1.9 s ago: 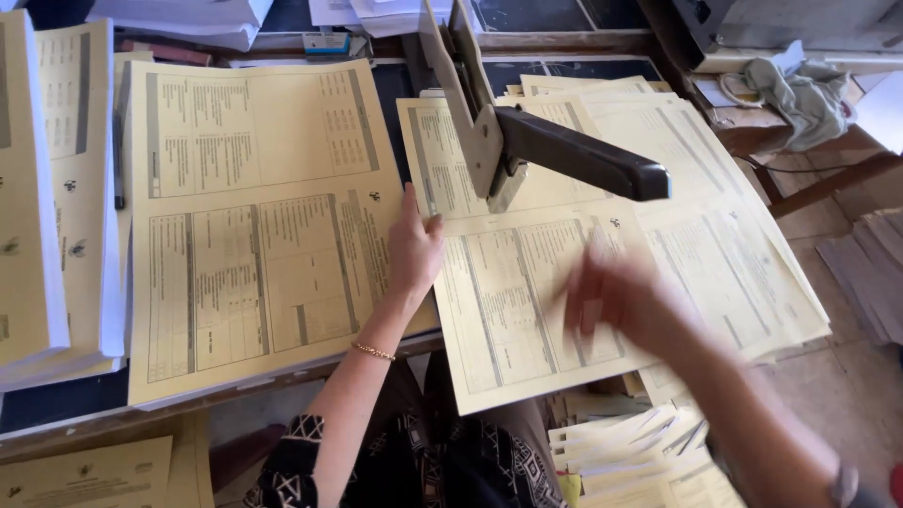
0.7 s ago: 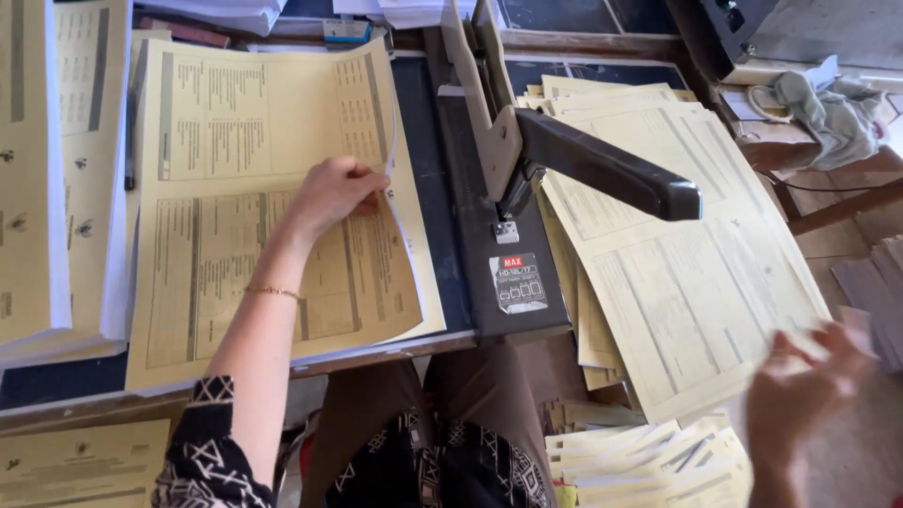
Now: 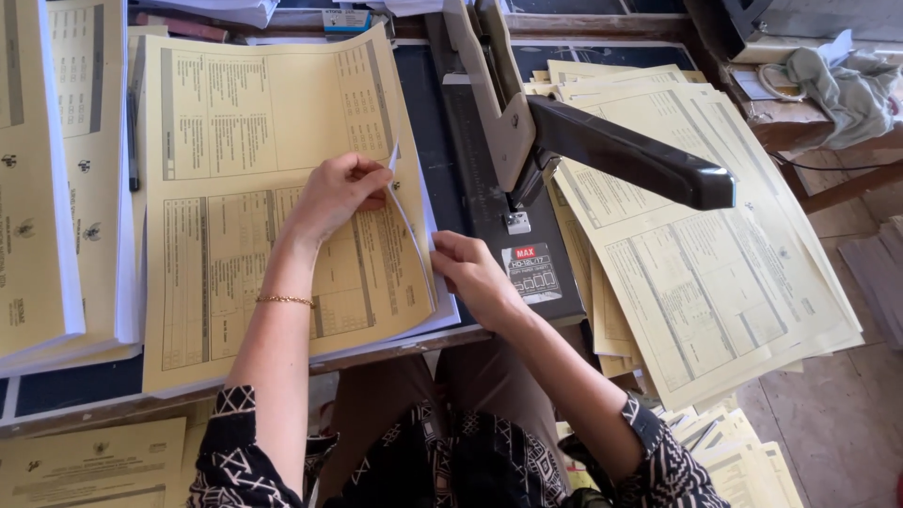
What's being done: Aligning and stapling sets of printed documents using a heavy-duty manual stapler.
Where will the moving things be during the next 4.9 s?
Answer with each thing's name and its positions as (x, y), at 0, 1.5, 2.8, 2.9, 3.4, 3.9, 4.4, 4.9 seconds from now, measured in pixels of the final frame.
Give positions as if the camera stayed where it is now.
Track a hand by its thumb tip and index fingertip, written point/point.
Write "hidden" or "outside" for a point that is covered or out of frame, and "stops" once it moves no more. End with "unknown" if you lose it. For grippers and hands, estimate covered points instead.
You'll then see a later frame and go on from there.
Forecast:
yellow printed document set: (279, 200) (455, 246) (460, 239) (453, 243) (454, 244) (555, 236) (562, 231) (561, 219)
left hand: (397, 175)/(388, 175) (375, 248)/(381, 198) (383, 245)/(390, 197) (384, 242)/(386, 195) (370, 244)/(317, 174) (455, 232)/(413, 158) (468, 225)/(442, 171) (471, 219)/(440, 168)
right hand: (424, 254)/(412, 240) (586, 305)/(595, 258) (542, 245)/(567, 171) (543, 228)/(559, 149) (567, 303)/(579, 258) (676, 286)/(687, 245) (699, 280)/(695, 253) (733, 98)/(706, 102)

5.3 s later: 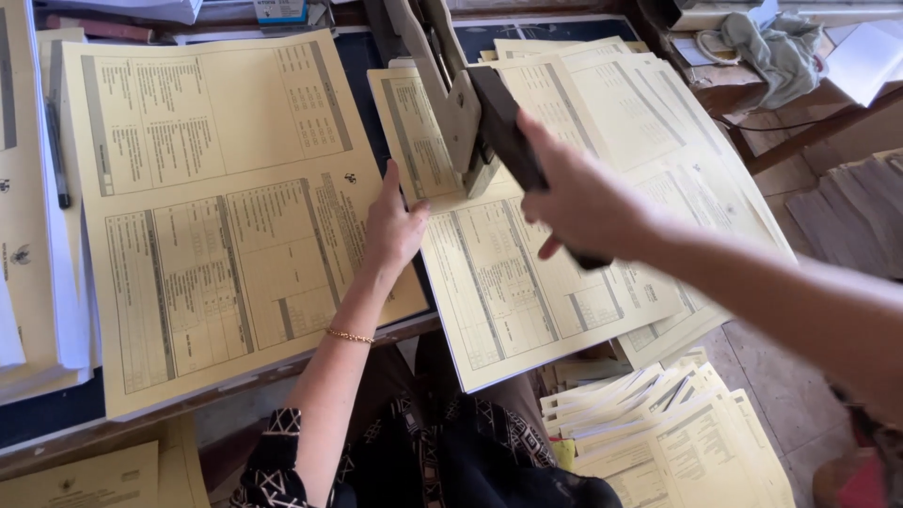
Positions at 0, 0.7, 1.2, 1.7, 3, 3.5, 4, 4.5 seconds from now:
heavy-duty stapler with black lever: (477, 113) (479, 111) (489, 128) (498, 150) (481, 113) stops
left hand: (425, 202)/(392, 157) (438, 210)/(427, 169) (395, 147)/(397, 139) (306, 8)/(307, 6) outside outside (444, 42)/(448, 43) outside
right hand: (535, 211)/(518, 117) (517, 94)/(520, 95) (452, 60)/(445, 53) outside outside outside (462, 62)/outside (453, 78)/(436, 30)

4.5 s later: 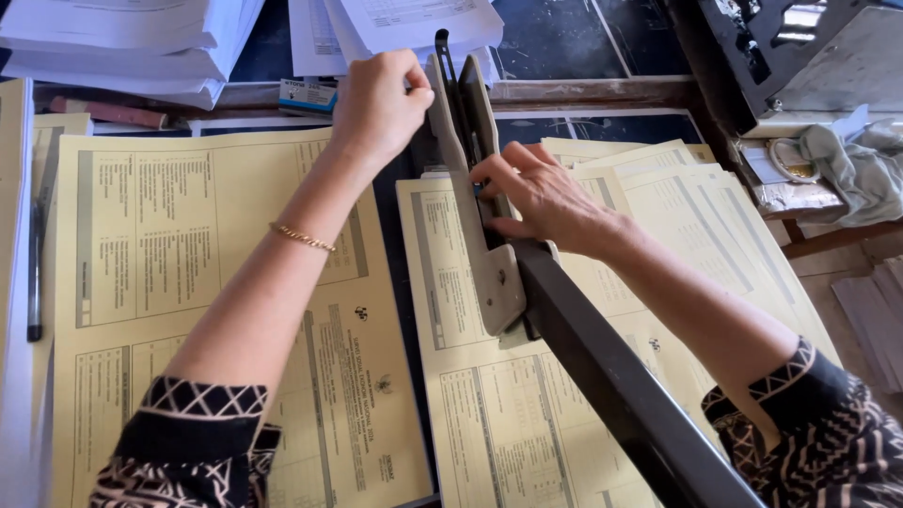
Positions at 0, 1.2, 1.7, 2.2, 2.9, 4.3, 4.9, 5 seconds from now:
heavy-duty stapler with black lever: (516, 277) (516, 277) (516, 277) (523, 271) (514, 341) (521, 319) stops
yellow printed document set: (553, 346) (553, 346) (553, 346) (553, 346) (548, 347) (557, 372) (757, 395) (754, 400)
small strip of metal staples: hidden (356, 129) (337, 152) hidden hidden hidden (400, 251) (400, 251)
left hand: (422, 89)/(422, 100) (384, 132)/(390, 131) (367, 157)/(373, 156) (340, 261)/(349, 255) (420, 389)/(422, 337) (405, 321)/(415, 315) (371, 411)/(367, 376) (382, 442)/(380, 418)
right hand: (489, 226)/(476, 180) (489, 213)/(491, 192) (478, 163)/(483, 156) (458, 57)/(429, 14) (594, 447)/(586, 295) outside outside outside

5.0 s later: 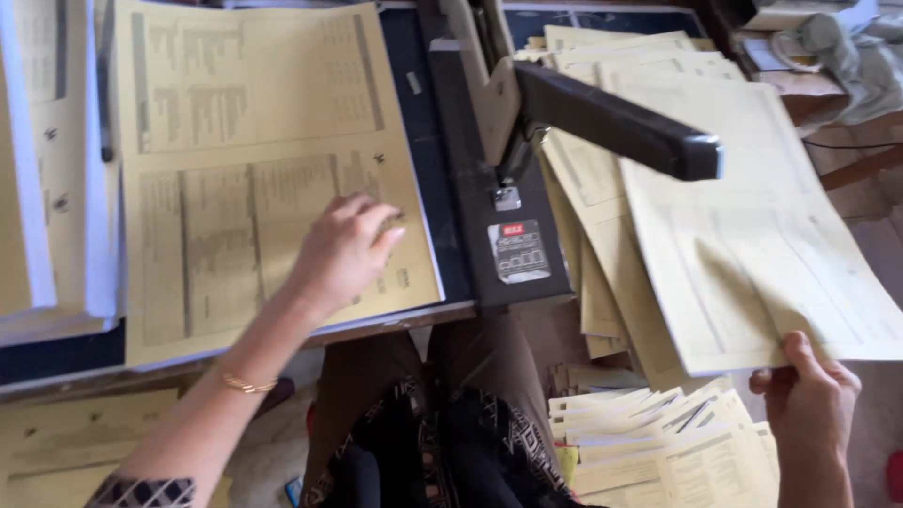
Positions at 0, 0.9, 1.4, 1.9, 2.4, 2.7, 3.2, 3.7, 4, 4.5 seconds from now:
yellow printed document set: (734, 219) (729, 203) (729, 203) (729, 203) (729, 203) (729, 203) (743, 189) (756, 193) stops
yellow printed document set: (265, 162) (262, 164) (258, 160) (321, 193) (430, 215) (435, 204) (441, 214) (447, 210) (456, 211) (443, 210)
left hand: (398, 228)/(397, 215) (406, 194)/(386, 182) (387, 186)/(389, 182) (234, 226)/(210, 163) (337, 230)/(345, 174) (346, 226)/(352, 173) (353, 233)/(359, 179) (360, 228)/(364, 178) (356, 231)/(356, 174) (350, 225)/(298, 149)
right hand: (786, 331)/(784, 357) (443, 256)/(427, 241) (409, 223)/(414, 216) (445, 232)/(448, 216) (592, 267)/(589, 249) (560, 201)/(560, 164) (623, 120)/(617, 111) (551, 188)/(550, 93) (527, 221)/(538, 146) (596, 213)/(585, 189)

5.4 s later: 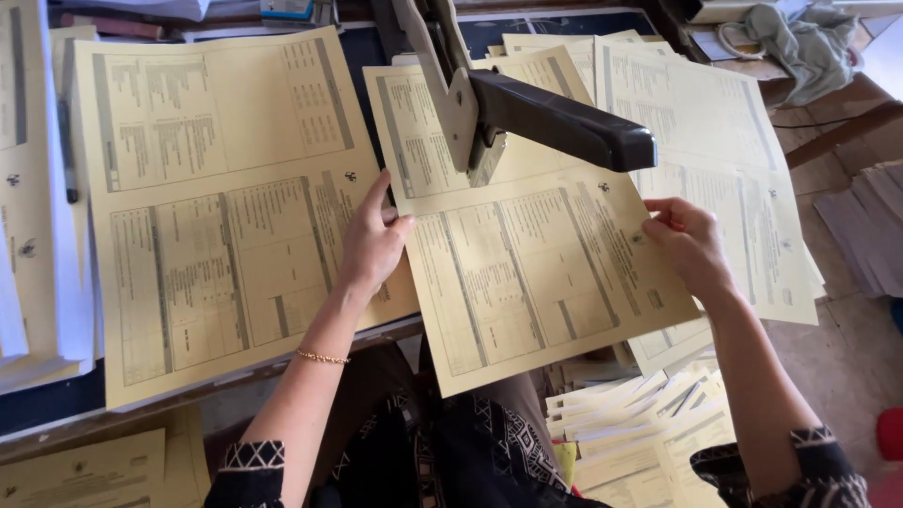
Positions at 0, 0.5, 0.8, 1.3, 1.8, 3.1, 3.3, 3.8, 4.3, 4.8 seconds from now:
yellow printed document set: (525, 200) (517, 208) (516, 204) (505, 205) (518, 203) (663, 192) stops
yellow printed document set: (230, 195) (230, 195) (230, 195) (230, 195) (230, 195) (224, 202) (226, 203) (238, 202) (361, 279) (411, 229)
left hand: (410, 218)/(386, 167) (415, 221)/(386, 166) (411, 221)/(393, 166) (414, 221)/(406, 170) (413, 223)/(384, 171) (354, 161)/(347, 175) (336, 168)/(337, 189) (360, 169)/(352, 185) (257, 318)/(261, 239) (325, 264)/(332, 219)
right hand: (647, 225)/(639, 211) (615, 60)/(606, 83) (510, 185)/(501, 137) (510, 223)/(512, 134) (542, 60)/(533, 55) (745, 308)/(744, 312) (759, 307)/(751, 327) (356, 239)/(366, 222) (501, 334)/(505, 315) (600, 158)/(582, 145)

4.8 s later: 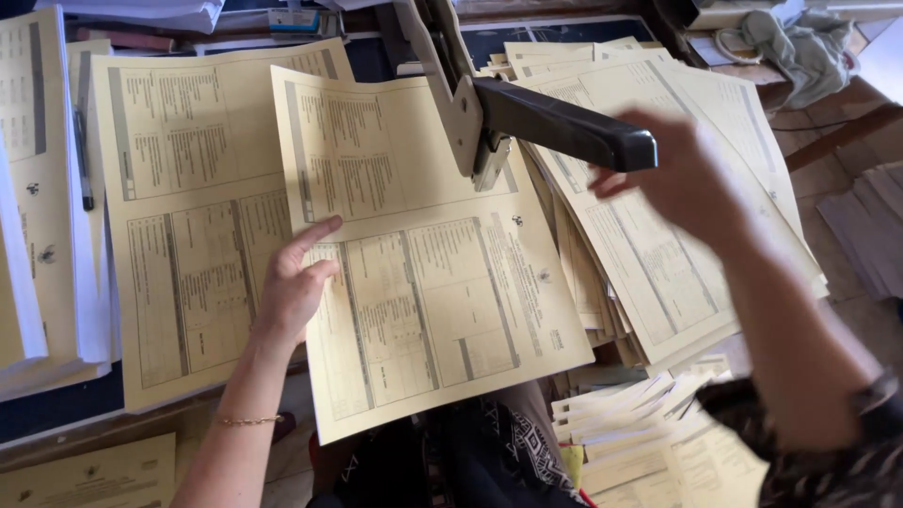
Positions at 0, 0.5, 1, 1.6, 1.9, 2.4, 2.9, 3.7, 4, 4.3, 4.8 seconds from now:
yellow printed document set: (423, 229) (421, 219) (430, 228) (482, 236) (541, 207) (524, 202) (508, 200) (527, 204) (538, 208) (597, 207) (697, 196)
left hand: (338, 265)/(345, 221) (340, 255)/(344, 205) (342, 256)/(285, 181) (379, 258)/(323, 184) (429, 227)/(408, 180) (426, 224)/(404, 174) (422, 223)/(406, 174) (371, 181)/(369, 155) (380, 164)/(345, 146) (357, 159)/(356, 175) (347, 159)/(339, 179)
right hand: (606, 158)/(589, 145) (507, 206)/(512, 117) (558, 66)/(536, 73) (579, 271)/(591, 243) (647, 242)/(655, 214) (665, 161)/(649, 128) (517, 209)/(510, 125) (552, 368)/(553, 417) (565, 337)/(545, 382) (690, 326)/(676, 302) (766, 314)/(743, 335)

